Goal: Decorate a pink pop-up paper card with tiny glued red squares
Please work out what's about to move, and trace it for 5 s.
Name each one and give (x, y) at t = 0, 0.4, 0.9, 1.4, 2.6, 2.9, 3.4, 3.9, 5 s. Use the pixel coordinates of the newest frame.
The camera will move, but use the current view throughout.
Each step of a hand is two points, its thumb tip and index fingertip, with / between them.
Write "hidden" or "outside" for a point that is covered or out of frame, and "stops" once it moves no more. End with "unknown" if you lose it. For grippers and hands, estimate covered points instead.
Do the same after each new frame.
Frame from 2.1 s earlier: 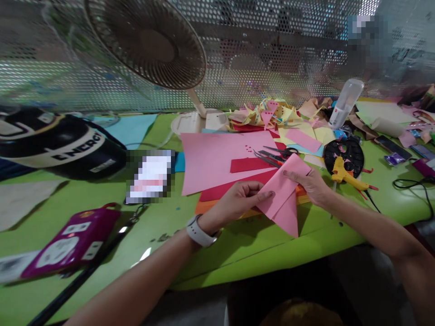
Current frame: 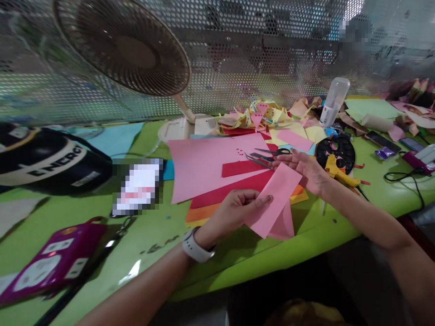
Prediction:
folded pink paper triangle: (277, 202) (274, 211) (287, 190) (272, 175) (220, 199) (224, 211) (253, 194) (249, 180) (248, 177)
orange and black utility knife: (262, 162) (262, 162) (262, 162) hidden (279, 158) (283, 151) (285, 155) (289, 170) (281, 182)
left hand: (274, 198)/(266, 211) (273, 192)/(264, 210) (271, 195)/(269, 206) (247, 188)/(256, 163) (226, 182)/(226, 189) (240, 184)/(232, 191) (255, 183)/(263, 173) (244, 203)/(253, 185) unknown
right hand: (286, 152)/(281, 158) (274, 173)/(276, 174) (292, 152)/(294, 153) (305, 137)/(304, 137) (287, 167)/(285, 159) (292, 164)/(290, 159) (291, 170)/(289, 164) (285, 175)/(290, 173) (286, 184)/(282, 174)

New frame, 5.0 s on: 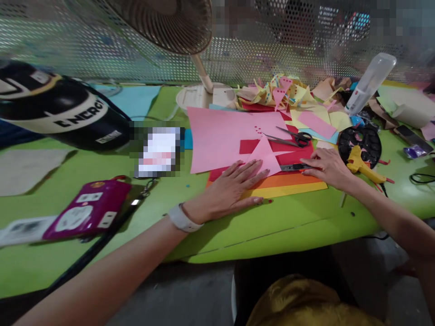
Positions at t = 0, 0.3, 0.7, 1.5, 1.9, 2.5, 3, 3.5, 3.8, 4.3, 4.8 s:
orange and black utility knife: (298, 168) (298, 169) (297, 169) (302, 165) (301, 168) (294, 173) (293, 170) (291, 172) (290, 174) (287, 175) (282, 178)
right hand: (303, 171)/(299, 160) (303, 172)/(299, 161) (301, 173)/(298, 162) (304, 170)/(300, 160) (305, 172)/(300, 163) (301, 175)/(296, 167) (301, 172)/(296, 163) (297, 175)/(293, 166) (298, 176)/(294, 168) (295, 178)/(291, 170) (291, 180)/(286, 172)

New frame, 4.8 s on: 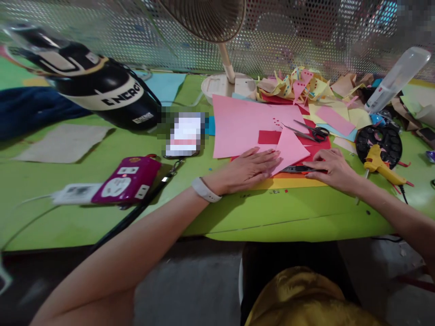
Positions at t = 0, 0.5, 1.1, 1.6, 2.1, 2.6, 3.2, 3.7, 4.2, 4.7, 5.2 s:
folded pink paper triangle: (290, 149) (289, 149) (289, 150) (287, 150) (289, 150) (289, 148) (288, 147) (290, 146) (292, 141) (299, 153) (300, 151)
orange and black utility knife: (301, 169) (299, 172) (294, 174) (338, 147) (335, 136) (343, 145) stops
pink paper offcut strip: hidden hidden hidden hidden hidden (299, 139) (325, 117) stops
left hand: (271, 173)/(282, 160) (269, 173)/(282, 160) (268, 171)/(282, 161) (275, 181)/(281, 155) (272, 179)/(278, 159) (273, 180)/(281, 156) (271, 175)/(279, 162) (260, 143)/(268, 145) (281, 146)/(281, 150) (288, 169)/(292, 164) (293, 163)/(291, 163)
right hand: (306, 174)/(301, 165) (305, 176)/(300, 167) (300, 181)/(294, 172) (332, 153)/(328, 145) (329, 139)/(330, 135) (296, 136)/(298, 142) (300, 133)/(309, 145) (302, 131)/(303, 136) (303, 163)/(296, 158) (312, 164)/(305, 166) (313, 162)/(305, 166)

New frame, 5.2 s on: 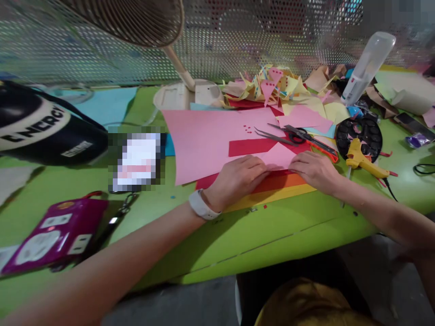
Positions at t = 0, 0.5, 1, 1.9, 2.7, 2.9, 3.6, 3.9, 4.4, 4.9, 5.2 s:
left hand: (271, 173)/(271, 172) (267, 168)/(263, 170) (252, 168)/(247, 171) (279, 198)/(285, 165) (278, 200)/(284, 166) (278, 201)/(282, 166) (281, 202)/(280, 165) (268, 193)/(260, 153) (293, 216)/(288, 168) (288, 209)/(286, 169) (288, 209)/(285, 170)
right hand: (294, 166)/(287, 171) (290, 166)/(292, 167) (292, 164)/(294, 167) (294, 165)/(295, 166) (302, 154)/(302, 147) (276, 194)/(279, 160) (281, 195)/(283, 165) (283, 194)/(284, 165) (282, 195)/(283, 164) (291, 188)/(304, 161) (280, 191)/(282, 161)

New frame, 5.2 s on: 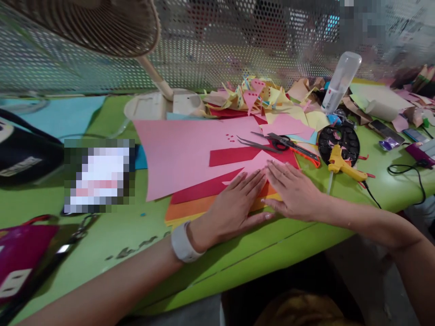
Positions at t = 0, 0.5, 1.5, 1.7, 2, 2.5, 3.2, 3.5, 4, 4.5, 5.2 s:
left hand: (273, 217)/(269, 177) (260, 217)/(256, 177) (249, 180)/(253, 175) (252, 179)/(258, 175) (251, 178)/(253, 178) (254, 170)/(250, 172) (246, 169)/(240, 159) (271, 202)/(268, 166) (270, 201)/(267, 167) (269, 201)/(269, 169) (267, 202)/(264, 168)
right hand: (264, 199)/(266, 168) (267, 210)/(267, 173) (277, 170)/(275, 171) (279, 171)/(276, 174) (279, 171)/(276, 174) (274, 166)/(276, 168) (276, 165)/(278, 168) (275, 165)/(278, 167) (277, 165)/(280, 168) (286, 159)/(288, 163) (262, 197)/(263, 169)

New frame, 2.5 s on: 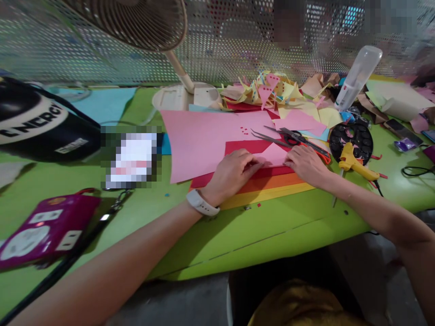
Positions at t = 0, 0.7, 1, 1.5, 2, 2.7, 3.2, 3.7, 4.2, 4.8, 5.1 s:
folded pink paper triangle: (273, 156) (273, 156) (276, 154) (275, 155) (279, 155) (274, 153) (274, 152) (274, 158) (272, 156) (279, 156) (282, 155)
left hand: (266, 163)/(262, 164) (259, 160)/(253, 152) (281, 194)/(279, 160) (280, 193)/(278, 160) (279, 193)/(280, 163) (277, 194)/(275, 162) (278, 193)/(274, 162) (265, 198)/(259, 162) (253, 160)/(244, 151) (275, 161)/(270, 164) (274, 162)/(267, 166)
right hand: (285, 160)/(286, 163) (286, 159)/(288, 162) (286, 159)/(288, 162) (288, 159)/(290, 163) (297, 154)/(298, 159) (271, 189)/(274, 163) (271, 190)/(275, 162) (286, 190)/(290, 161) (287, 190)/(290, 161) (284, 190)/(290, 160) (284, 192)/(280, 163)

